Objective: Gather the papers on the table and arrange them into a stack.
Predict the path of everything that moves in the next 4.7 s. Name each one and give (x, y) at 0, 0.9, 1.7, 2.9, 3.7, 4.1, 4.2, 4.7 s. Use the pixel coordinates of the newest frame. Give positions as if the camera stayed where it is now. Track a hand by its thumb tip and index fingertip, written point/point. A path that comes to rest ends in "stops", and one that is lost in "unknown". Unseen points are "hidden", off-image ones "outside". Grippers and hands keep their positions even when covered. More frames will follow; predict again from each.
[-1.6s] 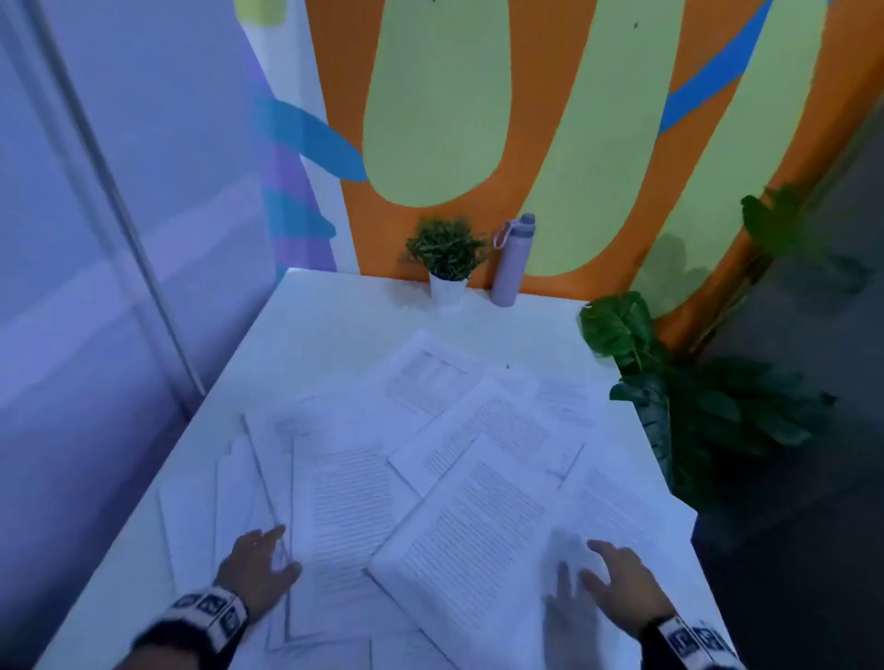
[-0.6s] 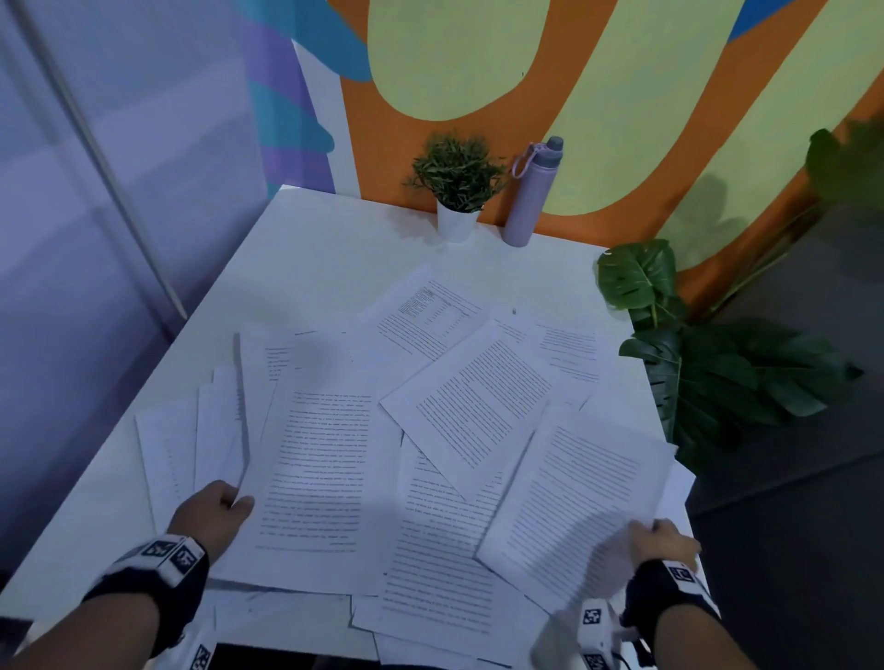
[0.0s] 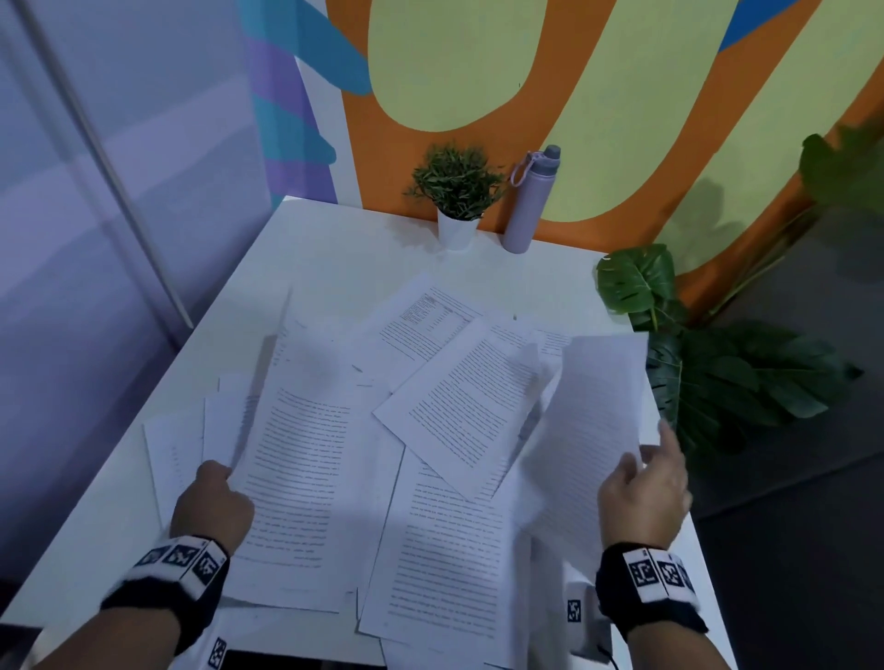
stack of printed papers: (428, 470) (374, 462) (399, 507) (404, 522) (443, 509) (424, 511) (430, 516) (413, 520)
left hand: (232, 497)/(228, 476) (243, 514)/(227, 538) (243, 484)/(238, 482) (327, 518)/(339, 484) (148, 450)/(177, 416) (321, 454)/(346, 462) (367, 494)/(389, 495) (344, 557)/(353, 503)
right hand: (631, 461)/(659, 429) (515, 436)/(517, 447) (518, 524)/(529, 506) (455, 530)/(469, 503) (520, 505)/(514, 495) (493, 511)/(479, 490) (489, 520)/(475, 500) (496, 469)/(472, 489)

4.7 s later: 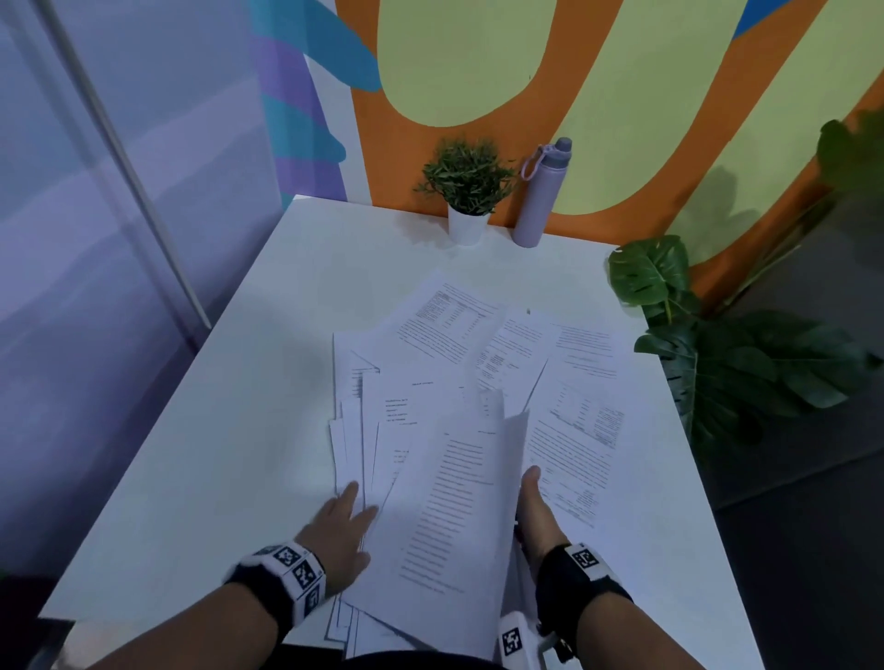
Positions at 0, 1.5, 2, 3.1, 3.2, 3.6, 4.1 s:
stack of printed papers: (435, 514) (431, 408) (434, 424) (443, 429) (440, 431) (439, 453) (434, 445)
left hand: (369, 550)/(375, 497) (368, 431)/(354, 371) (372, 414)/(359, 396) (393, 418)/(379, 390) (391, 426)/(363, 380) (358, 361)/(340, 345) (362, 452)/(348, 395)
right hand: (516, 462)/(492, 483) (532, 397)/(525, 335) (543, 399)/(566, 322) (487, 455)/(491, 423) (485, 466)/(491, 423) (485, 483)/(485, 430) (487, 464)/(491, 428)

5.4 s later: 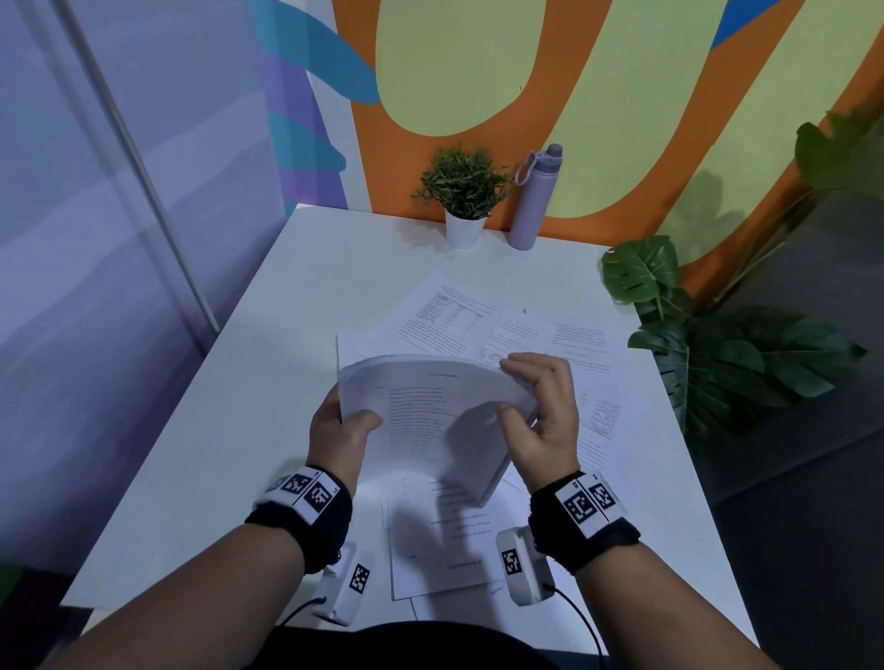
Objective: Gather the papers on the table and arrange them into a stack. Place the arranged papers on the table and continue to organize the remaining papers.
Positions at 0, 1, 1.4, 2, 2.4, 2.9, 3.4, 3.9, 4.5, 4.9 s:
stack of printed papers: (431, 419) (440, 411) (432, 398) (331, 438) (288, 463) (409, 450) (606, 508) (587, 470) stops
second bunch of printed papers: (497, 352) (497, 352) (497, 352) (452, 398) (392, 400) (333, 393) (381, 432) (374, 447) (377, 436) (367, 427)
left hand: (379, 419)/(380, 392) (405, 427)/(392, 411) (375, 417)/(375, 407) (286, 457)/(282, 445) (252, 480)/(247, 469) (373, 452)/(370, 439) (365, 481)/(330, 444) (330, 541)/(271, 489) (233, 554)/(265, 502) (193, 555)/(213, 492)
right hand: (510, 407)/(505, 363) (489, 459)/(485, 415) (484, 444)/(481, 421) (467, 486)/(459, 453) (400, 473)/(398, 448) (472, 443)/(470, 443) (665, 510)/(658, 505) (542, 477)/(537, 449) (409, 463)/(374, 427) (398, 444)/(376, 427)

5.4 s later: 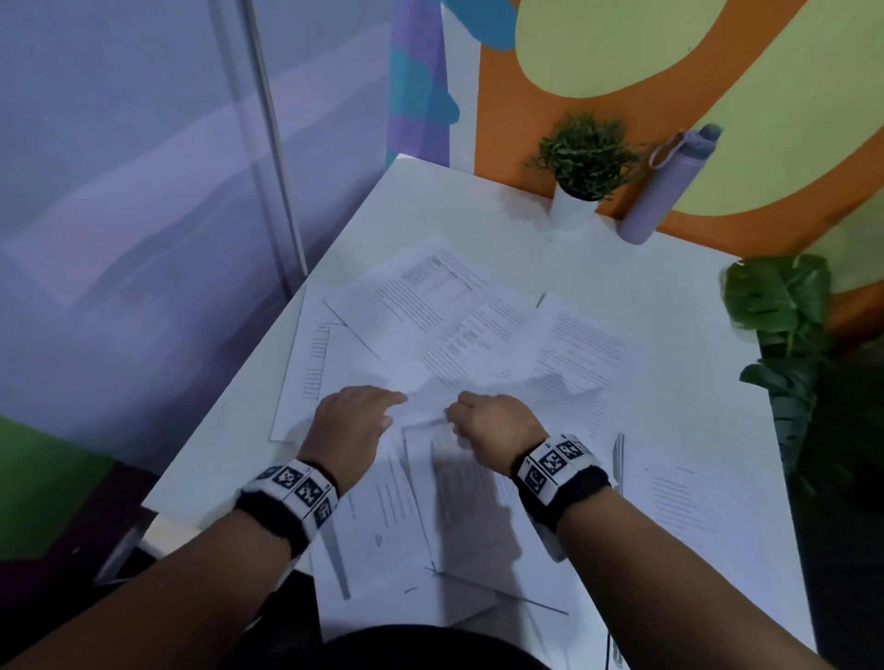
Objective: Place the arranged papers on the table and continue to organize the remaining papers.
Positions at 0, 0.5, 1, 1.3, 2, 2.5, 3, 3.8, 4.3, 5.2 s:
second bunch of printed papers: (449, 407) (440, 425) (441, 440) (446, 440) (439, 424) (449, 422) (456, 434) (419, 471) (412, 479) (373, 446)
left hand: (377, 418)/(400, 397) (347, 489)/(325, 427) (325, 495)/(282, 432) (309, 474)/(289, 413) (314, 438)/(286, 424) (325, 411)/(309, 426) (320, 443)/(286, 396) (315, 459)/(298, 470) (256, 458)/(246, 449) (299, 457)/(292, 440)
right hand: (465, 437)/(455, 425) (559, 355)/(551, 343) (571, 464)/(571, 482) (574, 464)/(580, 434) (594, 427)/(598, 420) (602, 433)/(606, 429) (652, 404)/(644, 403) (548, 449)/(542, 466) (576, 486)/(565, 468) (471, 424)/(463, 418)

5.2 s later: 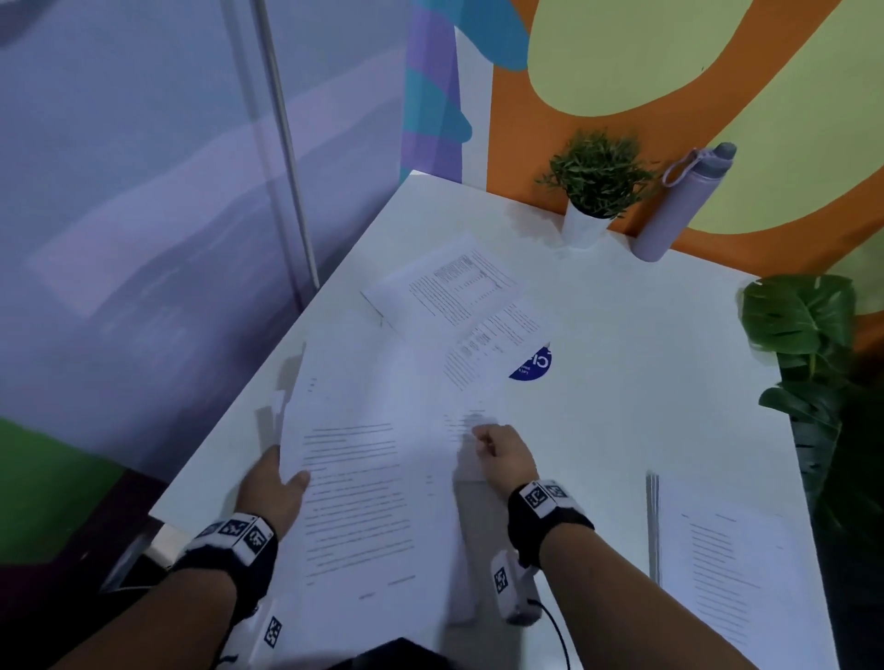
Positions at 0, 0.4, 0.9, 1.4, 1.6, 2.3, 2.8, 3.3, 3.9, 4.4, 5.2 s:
second bunch of printed papers: (380, 463) (349, 450) (402, 466) (374, 471) (358, 452) (400, 400) (438, 478) (418, 391) (458, 497) (458, 509) (480, 504)
left hand: (306, 471)/(300, 453) (266, 452)/(257, 426) (326, 441)/(319, 423) (299, 446)/(297, 429) (290, 433)/(286, 414) (334, 399)/(333, 365) (374, 440)/(369, 416) (348, 361)/(350, 338) (398, 456)/(395, 442) (403, 483)/(391, 468) (370, 445)/(366, 422)
right hand: (480, 444)/(472, 437) (461, 439)/(444, 407) (531, 516)/(533, 520) (492, 442)/(470, 407) (495, 437)/(480, 413) (489, 488)/(477, 481) (588, 515)/(608, 499) (539, 510)/(530, 467) (557, 512)/(548, 505) (539, 507)/(549, 499) (574, 516)/(576, 485)

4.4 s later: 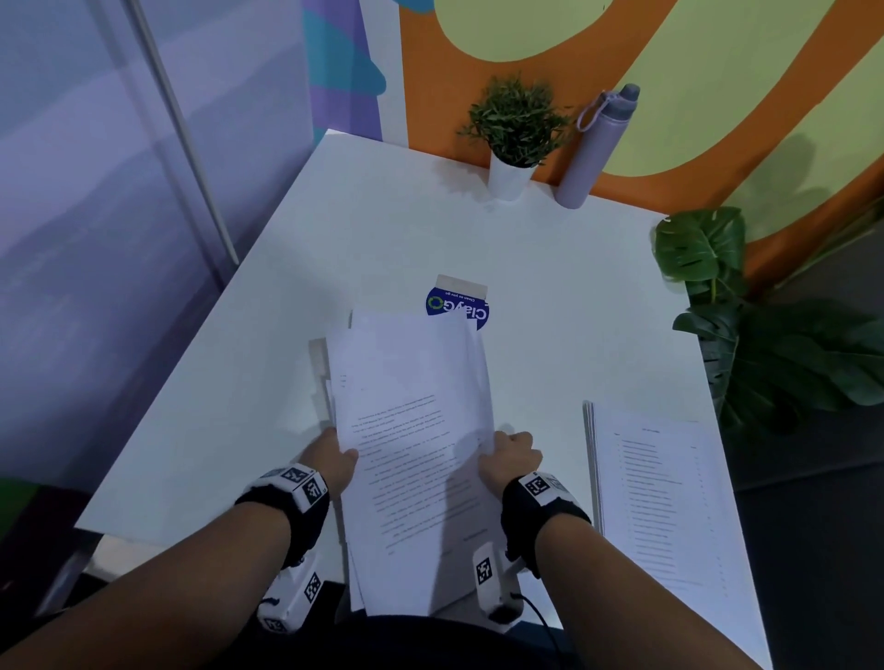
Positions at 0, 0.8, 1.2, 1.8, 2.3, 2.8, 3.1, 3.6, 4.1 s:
second bunch of printed papers: (412, 463) (432, 454) (427, 461) (411, 461) (404, 442) (408, 433) (434, 325) (453, 301) (461, 341)
left hand: (354, 448)/(340, 436) (314, 416)/(307, 394) (309, 435)/(313, 449) (341, 447)/(319, 423) (291, 448)/(284, 420) (351, 425)/(346, 383) (359, 353)/(356, 302) (378, 338)/(370, 297) (388, 363)/(380, 299)
right hand: (488, 447)/(496, 439) (520, 449)/(519, 421) (517, 456)/(516, 409) (508, 440)/(498, 420) (522, 420)/(514, 409) (470, 435)/(475, 426) (492, 360)/(496, 331) (503, 339)/(516, 310) (530, 358)/(550, 304)

